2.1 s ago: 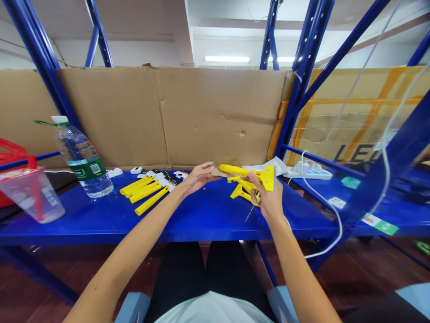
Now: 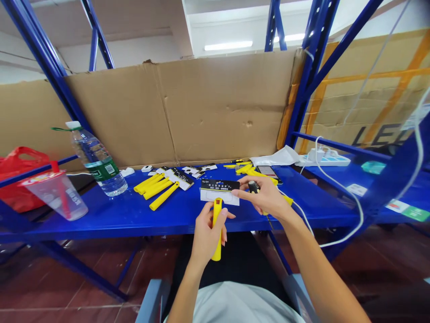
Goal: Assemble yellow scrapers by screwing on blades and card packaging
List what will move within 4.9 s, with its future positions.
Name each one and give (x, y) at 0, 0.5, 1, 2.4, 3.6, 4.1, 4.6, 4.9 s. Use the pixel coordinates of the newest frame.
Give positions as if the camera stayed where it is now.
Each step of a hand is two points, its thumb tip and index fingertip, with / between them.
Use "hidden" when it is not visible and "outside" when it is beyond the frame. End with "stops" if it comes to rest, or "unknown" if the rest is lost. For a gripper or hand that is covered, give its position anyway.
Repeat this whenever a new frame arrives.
yellow scraper: (218, 220) (216, 214) (208, 236) (160, 190) stops
black and white packaging card: (220, 191) (220, 194) (209, 201) (182, 178) (176, 174) stops
small screwdriver: (259, 199) (259, 202) (250, 201) (271, 182) (281, 180) (282, 193) stops
yellow scraper: (282, 196) (282, 196) (282, 196) (264, 184) (270, 167) (269, 172) (269, 174) (268, 176)
yellow blade clamp plate: hidden hidden hidden hidden (232, 166) (231, 166) (230, 166) (235, 157)
left hand: (228, 208)/(224, 207) (224, 221)/(210, 202) (215, 217)/(212, 225) (184, 177)/(177, 186) (222, 166)/(223, 166) unknown
right hand: (231, 194)/(236, 187) (230, 192)/(233, 188) (223, 196)/(223, 191) (257, 182)/(257, 177) (259, 170)/(262, 173) (253, 173)/(257, 175) (252, 175)/(255, 178) (253, 172)/(256, 179)

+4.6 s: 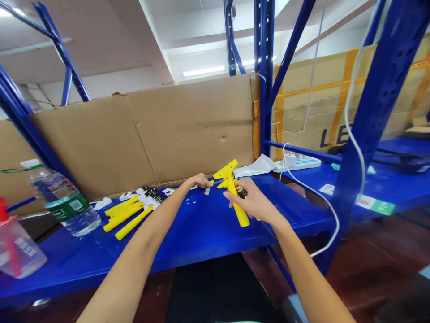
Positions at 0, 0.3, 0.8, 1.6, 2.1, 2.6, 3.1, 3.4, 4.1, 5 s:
small screwdriver: (254, 209) (254, 210) (241, 222) (235, 226) (237, 225) (238, 227) (237, 226) (236, 227) (237, 226) (238, 224)
yellow scraper: (234, 191) (233, 194) (225, 210) (217, 215) (221, 217) (222, 222) (223, 221) (222, 220) stops
yellow blade clamp plate: (210, 183) (211, 174) (200, 176) (198, 174) (189, 173) (194, 178) (194, 185) (195, 184) (195, 184) (198, 180)
metal scraper blade: (207, 190) (205, 188) (195, 188) (198, 183) (200, 174) (203, 178) (199, 177) (202, 175) (208, 187) (217, 190)
left hand: (217, 186)/(210, 184) (214, 178)/(209, 178) (201, 174)/(199, 178) (203, 172)/(208, 176) (201, 173)/(203, 172) (206, 175)/(207, 182) (199, 171)/(209, 180) (199, 167)/(208, 176) (209, 189)/(202, 182) (216, 190)/(205, 183)
right hand: (223, 193)/(229, 194) (223, 190)/(229, 196) (215, 190)/(218, 196) (205, 203)/(209, 203) (205, 202)/(217, 202) (205, 203)/(214, 209) (205, 200)/(214, 204) (205, 198)/(214, 202) (208, 193)/(215, 201) (209, 195)/(215, 204)

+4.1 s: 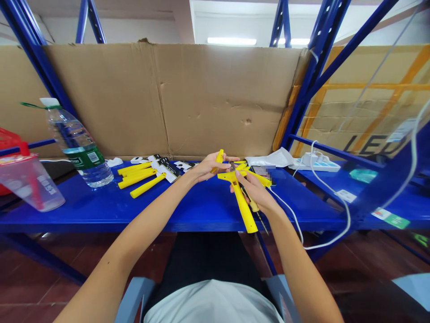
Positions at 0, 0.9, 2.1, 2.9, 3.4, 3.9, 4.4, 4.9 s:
small screwdriver: (255, 207) (255, 206) (259, 224) (262, 227) stops
yellow scraper: (241, 198) (242, 198) (253, 197) (253, 199) (253, 198) (252, 197) (250, 195) (247, 191)
yellow blade clamp plate: (219, 160) (222, 156) (225, 158) (224, 148) (224, 153) (230, 153) (240, 167) (238, 166)
metal scraper blade: (229, 166) (238, 171) (241, 168) (237, 170) (235, 171) (236, 171) hidden hidden
left hand: (231, 168)/(224, 160) (238, 170)/(226, 161) (239, 155)/(233, 162) (227, 144)/(233, 148) (224, 151)/(226, 146) (233, 152)/(234, 156) (242, 166)/(239, 169) (239, 164)/(237, 163)
right hand: (232, 170)/(234, 181) (231, 173)/(232, 183) (239, 168)/(243, 185) (237, 170)/(238, 187) (235, 171)/(239, 190) (234, 170)/(240, 189) (238, 170)/(238, 185) (240, 165)/(237, 180)

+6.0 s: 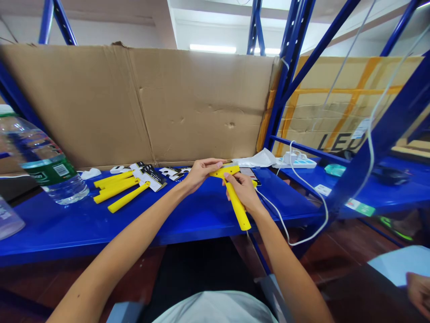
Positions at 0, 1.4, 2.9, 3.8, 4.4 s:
yellow blade clamp plate: (226, 170) (230, 171) (231, 173) (238, 168) (234, 169)
metal scraper blade: (228, 165) (228, 165) (231, 167) (239, 162) (234, 163)
left hand: (224, 165)/(226, 162) (219, 162)/(220, 167) (221, 169)/(221, 166) (182, 179)/(182, 176) (194, 180)/(193, 179)
right hand: (222, 172)/(224, 183) (228, 174)/(227, 184) (223, 177)/(227, 186) (233, 169)/(233, 181) (229, 170)/(231, 183)

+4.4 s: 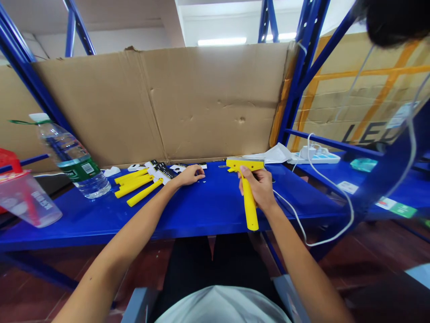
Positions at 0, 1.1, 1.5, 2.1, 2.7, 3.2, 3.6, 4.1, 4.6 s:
small screwdriver: hidden hidden (254, 212) (254, 210) (254, 208) (261, 237) (245, 243) (247, 244) (249, 243)
yellow scraper: (248, 192) (244, 196) (242, 198) (242, 198) (241, 198) (240, 201) (236, 198) (228, 202) (227, 203)
yellow blade clamp plate: (245, 165) (233, 171) (232, 173) (232, 172) (231, 173) (228, 174) (227, 171) (219, 176) (216, 180)
metal scraper blade: (245, 159) (232, 166) (231, 168) (230, 168) (229, 169) (227, 170) (227, 165) (218, 170) hidden
tiny metal screw: hidden (204, 181) (204, 181) (204, 181) (204, 181) (204, 181) (203, 180) (220, 165) (226, 177)
left hand: (205, 176)/(203, 176) (205, 177)/(203, 177) (204, 180)/(204, 177) (199, 179)/(198, 178) (197, 179)/(197, 180) (201, 180)/(201, 181) (202, 181)/(202, 181) (221, 166)/(219, 166) (225, 181)/(225, 178)
right hand: (239, 165)/(242, 179) (226, 174)/(233, 184) (224, 176)/(231, 185) (224, 176)/(231, 186) (224, 175)/(230, 186) (223, 174)/(228, 186) (224, 167)/(225, 183) (215, 175)/(217, 188) (213, 177)/(216, 189)

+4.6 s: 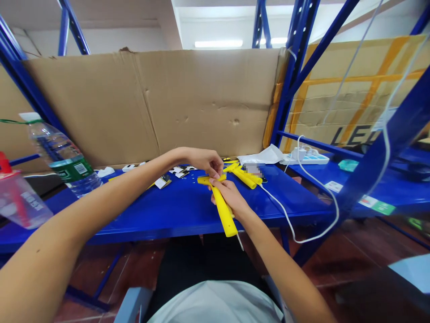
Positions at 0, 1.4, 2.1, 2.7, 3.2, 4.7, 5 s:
small screwdriver: (240, 240) (240, 237) (244, 239) (247, 238) (247, 238) (240, 226) (240, 226)
tiny metal screw: (219, 177) (210, 174) (206, 178) stops
left hand: (217, 181)/(218, 178) (208, 177)/(209, 174) (204, 182)/(206, 176) (200, 184)/(204, 178) (200, 185)/(204, 178) (203, 188)/(204, 179) (205, 187)/(204, 179)

